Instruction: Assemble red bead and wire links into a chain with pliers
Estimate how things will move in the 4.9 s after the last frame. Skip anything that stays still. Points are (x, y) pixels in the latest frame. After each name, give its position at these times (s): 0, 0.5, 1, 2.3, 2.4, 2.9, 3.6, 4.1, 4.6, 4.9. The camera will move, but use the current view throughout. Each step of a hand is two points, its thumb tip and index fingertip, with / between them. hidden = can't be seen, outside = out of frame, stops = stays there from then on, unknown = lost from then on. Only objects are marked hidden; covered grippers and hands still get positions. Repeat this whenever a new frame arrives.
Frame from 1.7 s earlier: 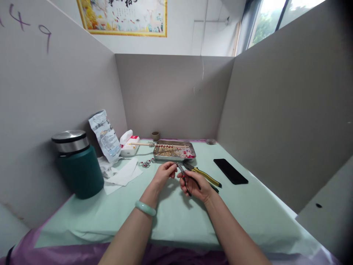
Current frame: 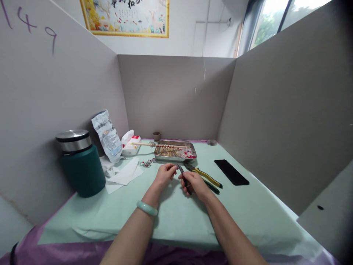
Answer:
small black-handled pliers: (185, 179) (182, 172) (181, 171) (182, 180) stops
left hand: (179, 165)/(178, 170) (177, 166)/(177, 170) (176, 165)/(177, 169) (178, 165)/(175, 164) (178, 165)/(175, 163) (178, 167)/(178, 162) (180, 167)/(180, 161) (186, 173)/(185, 174) (185, 173)/(185, 169) (184, 169)/(185, 163)
right hand: (182, 173)/(180, 178) (182, 174)/(181, 180) (182, 174)/(181, 177) (180, 172)/(177, 177) (180, 172)/(177, 177) (179, 173)/(177, 178) (183, 173)/(178, 176) (184, 173)/(180, 180) (184, 173)/(186, 182) (182, 174)/(185, 183)

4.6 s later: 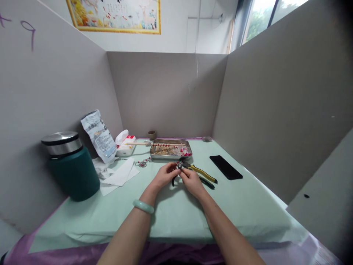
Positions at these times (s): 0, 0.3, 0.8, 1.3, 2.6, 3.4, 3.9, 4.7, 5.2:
red bead and wire chain: (179, 166) (178, 164) (168, 158) (170, 163) (175, 170) (180, 168) (180, 170) stops
left hand: (181, 171)/(180, 167) (179, 167)/(180, 161) (171, 164)/(169, 155) (174, 167)/(171, 160) (175, 166)/(177, 163) (181, 173)/(181, 166) (180, 177)/(185, 166) (183, 176)/(182, 175) (182, 175)/(184, 169)
right hand: (180, 171)/(182, 180) (177, 172)/(181, 180) (178, 171)/(175, 174) (175, 177)/(174, 179) (174, 180)/(173, 182) (178, 174)/(175, 175) (176, 175)/(175, 184) (178, 175)/(176, 179) (174, 178)/(177, 184)

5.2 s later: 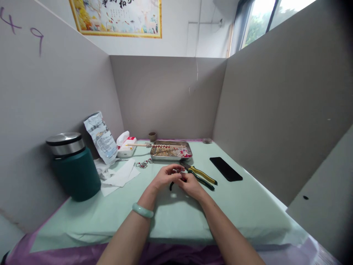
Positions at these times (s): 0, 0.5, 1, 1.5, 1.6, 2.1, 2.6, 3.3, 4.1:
small black-handled pliers: (173, 183) (178, 179) (183, 176) (182, 177) (182, 177) (182, 178) (179, 184) (178, 182) (179, 178)
red bead and wire chain: (180, 172) (179, 170) (179, 169) (179, 169) (179, 169) (178, 170) (180, 172) (181, 171) (175, 164)
left hand: (181, 176)/(183, 170) (181, 174)/(180, 166) (181, 172)/(179, 166) (181, 171)/(179, 167) (181, 172)/(179, 167) (183, 177)/(182, 166) (186, 177)/(184, 178) (182, 175)/(186, 167) (177, 167)/(177, 161)
right hand: (173, 179)/(177, 185) (178, 176)/(179, 181) (180, 175)/(181, 179) (180, 176)/(179, 178) (180, 175)/(179, 179) (179, 176)/(178, 178) (181, 178)/(180, 183) (179, 176)/(181, 180) (179, 175)/(179, 179)

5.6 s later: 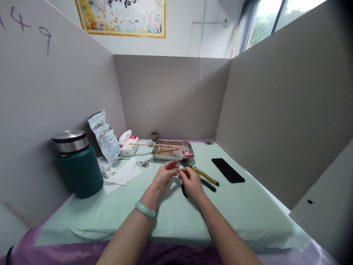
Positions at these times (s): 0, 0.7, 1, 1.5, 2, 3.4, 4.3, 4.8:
left hand: (178, 172)/(178, 162) (181, 172)/(180, 161) (175, 161)/(182, 159) (165, 155)/(181, 158) (163, 156)/(180, 157) unknown
right hand: (180, 171)/(180, 176) (183, 168)/(180, 168) (181, 170)/(182, 169) (180, 172)/(181, 169) (181, 171)/(180, 173) (186, 167)/(183, 168) stops

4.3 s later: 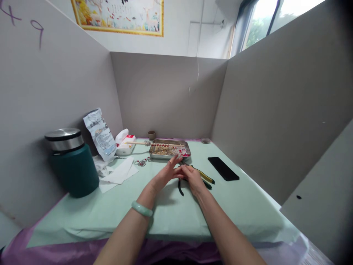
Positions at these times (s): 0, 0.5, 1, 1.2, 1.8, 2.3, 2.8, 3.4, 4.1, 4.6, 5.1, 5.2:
left hand: (170, 161)/(180, 153) (172, 162)/(181, 154) (173, 163)/(181, 154) (164, 157)/(178, 152) (168, 159)/(182, 155) (164, 156)/(180, 154) (160, 154)/(177, 152) stops
right hand: (181, 165)/(178, 169) (183, 164)/(179, 168) (177, 167)/(176, 171) (179, 168)/(178, 166) (176, 170)/(177, 174) (179, 168)/(180, 170) (178, 171)/(178, 163) (176, 172)/(177, 169) (179, 169)/(179, 167) stops

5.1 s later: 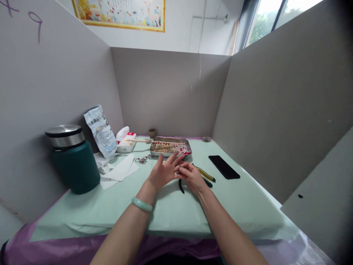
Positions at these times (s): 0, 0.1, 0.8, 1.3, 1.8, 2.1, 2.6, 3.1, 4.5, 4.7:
small black-handled pliers: (180, 183) (180, 183) (180, 183) (180, 183) (180, 183) (180, 183) (180, 183) (180, 183) (190, 171) (190, 172)
red bead and wire chain: (177, 170) (177, 170) (178, 169) (179, 168) (181, 164) (179, 164) (177, 166) (177, 167) (169, 161) (170, 161)
left hand: (162, 152)/(180, 152) (162, 152)/(180, 152) (161, 152)/(179, 151) (161, 152)/(180, 151) (167, 153)/(177, 153) (182, 166)/(180, 167) (180, 166)/(179, 168) (176, 161)/(175, 165) (170, 158)/(170, 161) (169, 157)/(170, 160)
right hand: (180, 168)/(182, 169) (181, 168)/(182, 167) (179, 170)/(179, 166) (179, 167)/(177, 164) (187, 161)/(185, 159) (182, 163)/(181, 164) (179, 166)/(179, 165) (180, 165)/(181, 165) (189, 164)/(187, 163) (196, 158)/(187, 158)

